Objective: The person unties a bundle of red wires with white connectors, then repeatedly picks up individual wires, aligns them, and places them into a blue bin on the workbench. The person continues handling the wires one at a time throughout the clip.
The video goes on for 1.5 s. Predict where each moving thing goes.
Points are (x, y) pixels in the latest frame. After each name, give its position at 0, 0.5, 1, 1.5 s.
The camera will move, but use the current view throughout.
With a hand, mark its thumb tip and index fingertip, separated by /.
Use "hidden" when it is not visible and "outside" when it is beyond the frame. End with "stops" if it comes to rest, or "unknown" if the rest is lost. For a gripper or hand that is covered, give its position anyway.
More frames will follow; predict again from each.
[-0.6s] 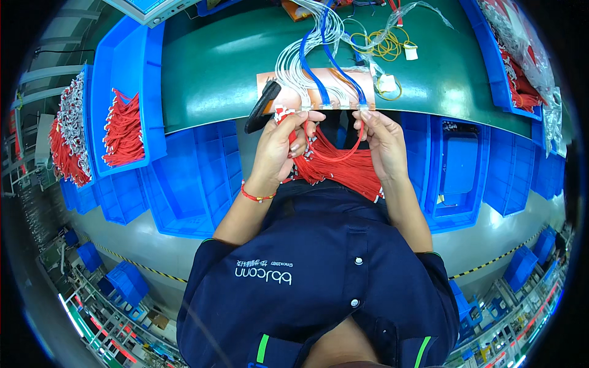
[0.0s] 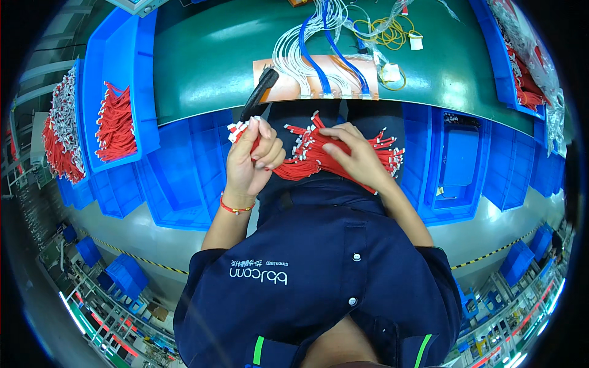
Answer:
small bunch of red wires with white connectors: (269, 160) (256, 190) (69, 188) (118, 118)
left hand: (249, 119)/(262, 138) (202, 165)/(218, 185) (70, 203)/(70, 186) (116, 90)/(117, 81)
right hand: (330, 146)/(327, 133) (315, 162)/(318, 132) (322, 154)/(326, 148) (349, 142)/(345, 149)

